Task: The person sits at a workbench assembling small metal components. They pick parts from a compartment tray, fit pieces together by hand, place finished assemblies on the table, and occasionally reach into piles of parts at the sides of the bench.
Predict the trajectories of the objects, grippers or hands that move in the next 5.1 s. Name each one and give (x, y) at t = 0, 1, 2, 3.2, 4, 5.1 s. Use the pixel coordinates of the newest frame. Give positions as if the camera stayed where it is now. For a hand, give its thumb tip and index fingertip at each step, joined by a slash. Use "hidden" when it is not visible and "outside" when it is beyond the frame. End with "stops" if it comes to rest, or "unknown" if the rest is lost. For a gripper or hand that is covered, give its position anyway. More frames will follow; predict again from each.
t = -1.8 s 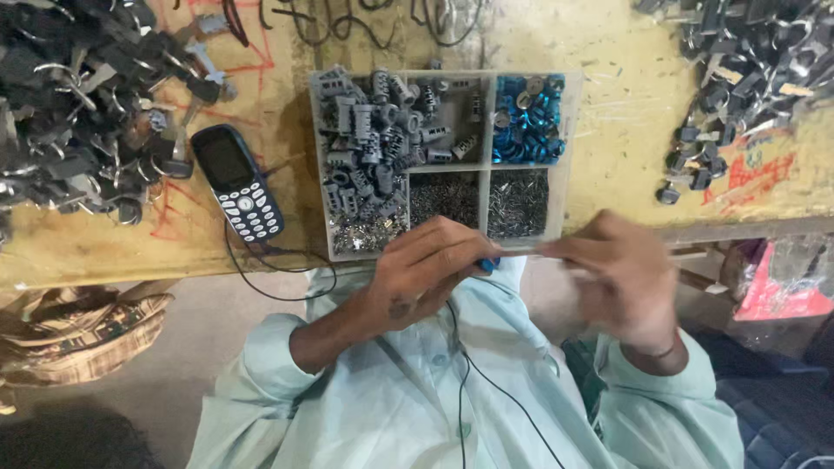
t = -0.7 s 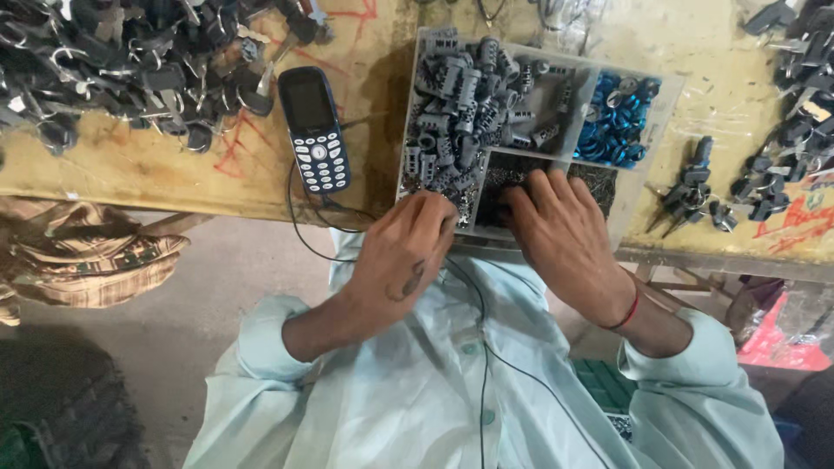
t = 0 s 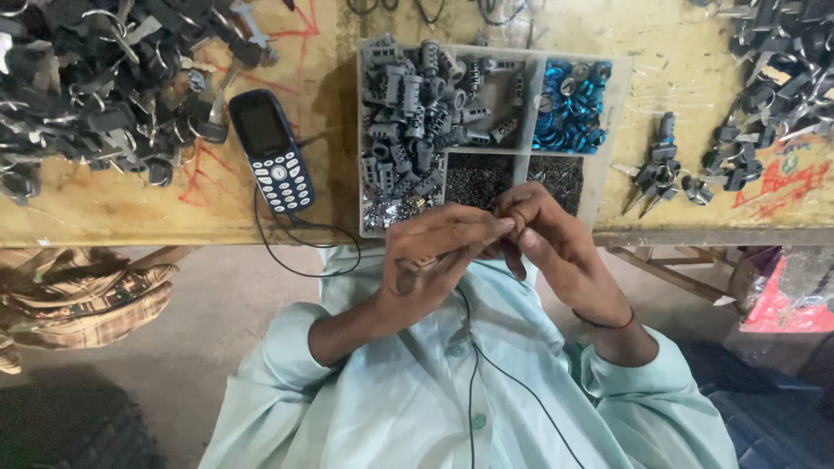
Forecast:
grey slotted lock cylinder: hidden hidden hidden hidden (513, 262) (492, 272)
left hand: (483, 242)/(500, 227) (479, 255)/(484, 243) (505, 261)/(511, 250) (480, 265)/(488, 262) (496, 269)/(491, 265) (486, 280)/(472, 276)
right hand: (527, 234)/(510, 236) (530, 229)/(538, 212) (530, 274)/(536, 253) (507, 205)/(502, 187) (521, 257)/(516, 243) (520, 268)/(505, 264)

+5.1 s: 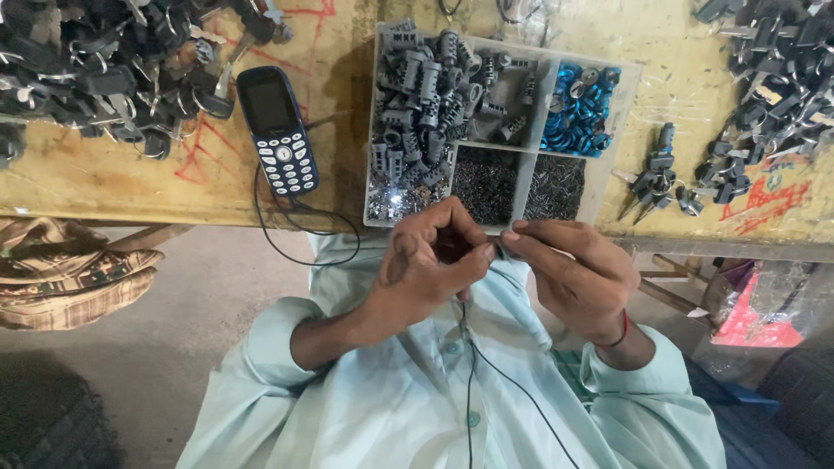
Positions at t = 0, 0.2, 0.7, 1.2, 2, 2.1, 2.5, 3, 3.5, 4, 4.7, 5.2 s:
grey slotted lock cylinder: (500, 245) (505, 238) (495, 241) (502, 236) (499, 220) (503, 219) (506, 216) (501, 227) (510, 248) (502, 249) (503, 249) (588, 219)
blue metal cap: hidden hidden hidden (587, 138) (576, 165) (574, 168) (569, 181) (530, 222) (528, 240) (506, 248) (509, 251) (588, 222)
bunch of black-headed keys: hidden hidden hidden hidden hidden hidden hidden hidden hidden hidden (752, 215) (530, 260)
left hand: (494, 253)/(479, 250) (501, 269)/(501, 223) (483, 250)/(490, 237) (495, 251)/(499, 238) (488, 239)/(504, 229) (488, 236)/(503, 224) (490, 226)/(507, 213) (496, 238)/(519, 226) (504, 269)/(517, 258) (496, 271)/(516, 249) (516, 256)/(535, 233) (507, 282)/(528, 259)
right hand: (526, 243)/(514, 236) (505, 246)/(510, 231) (557, 127)/(565, 108) (586, 119)/(609, 122) unknown

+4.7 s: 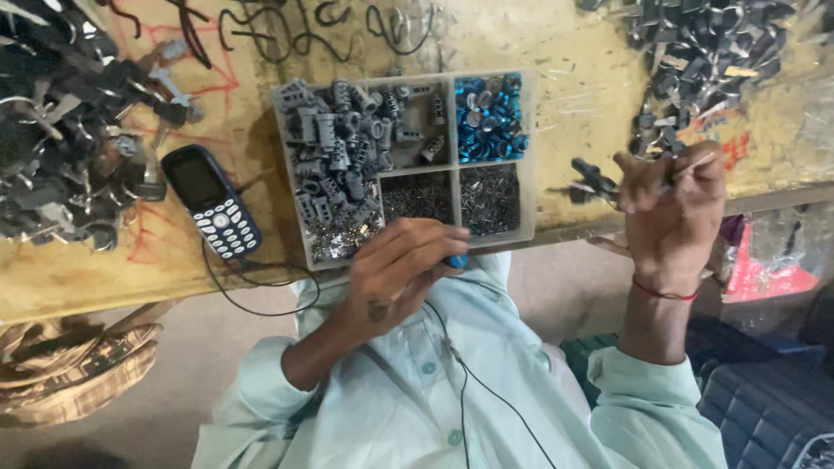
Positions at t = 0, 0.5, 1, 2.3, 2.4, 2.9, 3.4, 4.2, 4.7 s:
grey slotted lock cylinder: (450, 259) (523, 213) (611, 157) stops
blue metal cap: (456, 261) (524, 216) (604, 163) stops
bunch of black-headed keys: (667, 180) (482, 261) (577, 161) stops
left hand: (452, 266)/(455, 243) (451, 293)/(459, 268) (342, 278)/(341, 253) (438, 277)/(446, 257) (436, 273)/(445, 255) (426, 276)/(430, 266) (419, 263)/(419, 255) (421, 257)/(428, 251) (422, 318)/(427, 302)
right hand: (626, 195)/(624, 186) (498, 285)/(458, 237) (439, 224)/(430, 208) (465, 265)/(452, 268) (463, 265)/(449, 269) (443, 260)/(451, 233) (487, 210)/(487, 202) (495, 255)/(497, 246) (442, 316)/(447, 306)

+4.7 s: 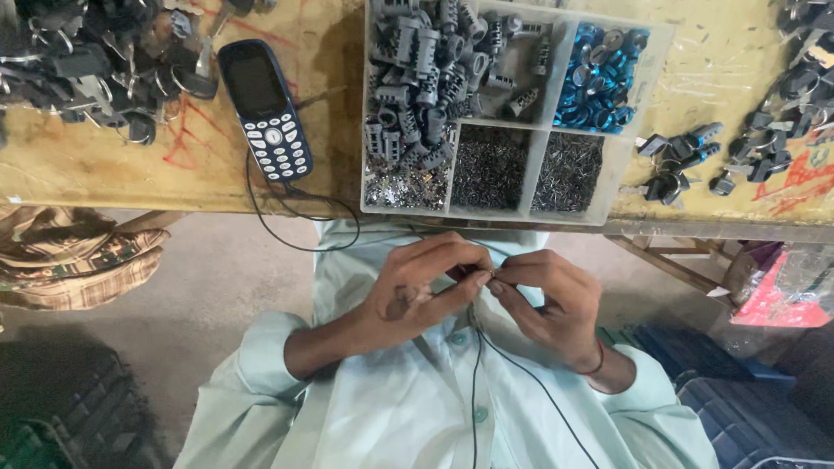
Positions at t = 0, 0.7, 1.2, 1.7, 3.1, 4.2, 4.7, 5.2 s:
blue metal cap: hidden hidden hidden hidden hidden (581, 195) (515, 237) (508, 237)
left hand: (481, 283)/(489, 267) (440, 250)/(444, 244) (452, 257)/(458, 252) (467, 247)/(470, 241) (502, 245)/(490, 244) (488, 243)/(514, 227) (505, 265)/(510, 254) (509, 244)/(522, 222)
right hand: (494, 283)/(504, 275) (560, 200)/(566, 188) (493, 228)/(492, 202) (540, 115)/(526, 101) (539, 239)/(520, 221) (596, 185)/(587, 167) (527, 241)/(540, 233) (658, 159)/(685, 127)

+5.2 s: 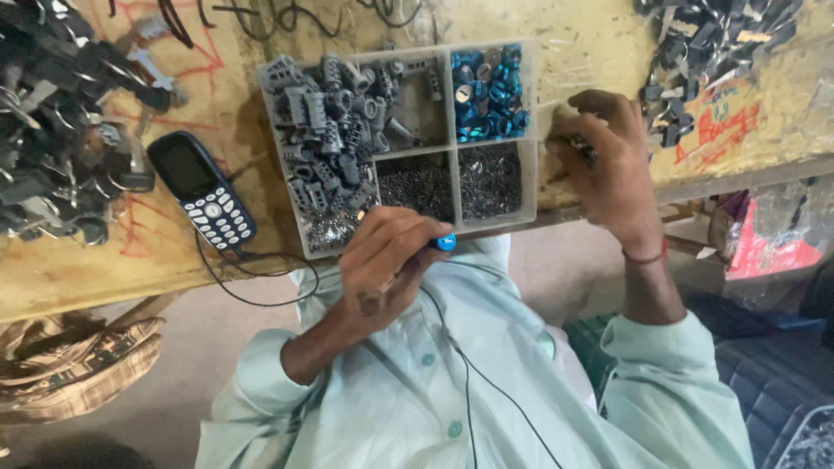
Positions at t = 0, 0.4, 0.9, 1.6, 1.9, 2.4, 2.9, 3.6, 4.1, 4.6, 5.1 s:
grey slotted lock cylinder: (438, 244) (460, 259) (470, 252) (596, 153) (610, 156) stops
blue metal cap: (446, 242) (466, 259) (523, 221) (612, 161) (601, 158) stops
bunch of black-headed keys: (582, 150) (485, 261) (484, 247) (613, 182) (582, 171) stops
left hand: (444, 248)/(442, 226) (454, 264)/(468, 239) (432, 273)/(448, 247) (403, 261)/(391, 225) (341, 267)/(339, 243) (357, 255)/(345, 235) (421, 268)/(428, 248) (423, 268)/(419, 254) (410, 251)/(411, 241) (418, 251)/(424, 237) (410, 267)/(416, 256)
right hand: (563, 141)/(575, 108) (501, 266)/(486, 240) (504, 276)/(454, 214) (559, 163)/(563, 93) (428, 208)/(431, 194) (429, 221)/(425, 211) (451, 255)/(443, 251) (439, 259)/(452, 240) (484, 191)/(486, 183) (451, 243)/(456, 233) (437, 255)/(434, 240)

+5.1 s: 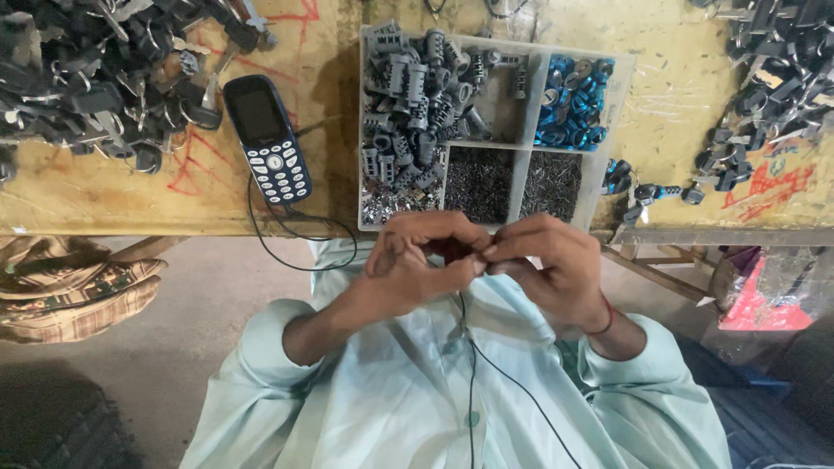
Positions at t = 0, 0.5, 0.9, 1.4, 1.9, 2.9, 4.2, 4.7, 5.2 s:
grey slotted lock cylinder: hidden (484, 115) (501, 210) (508, 238) (501, 241) (500, 233) (482, 235) (492, 235) (524, 263)
blue metal cap: hidden hidden hidden hidden hidden (552, 108) (491, 237) (502, 234) (532, 262)
bunch of black-headed keys: hidden hidden hidden hidden hidden hidden (662, 205) (748, 213) (579, 258)
left hand: (477, 261)/(484, 251) (474, 249)/(479, 246) (484, 223)/(483, 223) (499, 251)/(485, 251) (490, 250)/(478, 250) (491, 246)/(491, 242) (488, 239)/(495, 217) (497, 243)/(506, 219) (511, 267)/(540, 242)
right hand: (500, 255)/(504, 239) (478, 130)/(491, 109) (513, 212)/(501, 185) (533, 234)/(512, 226) (529, 240)/(508, 230) (551, 114)/(560, 101) (591, 209)/(595, 190) (735, 204)/(742, 207) (563, 264)/(561, 240)

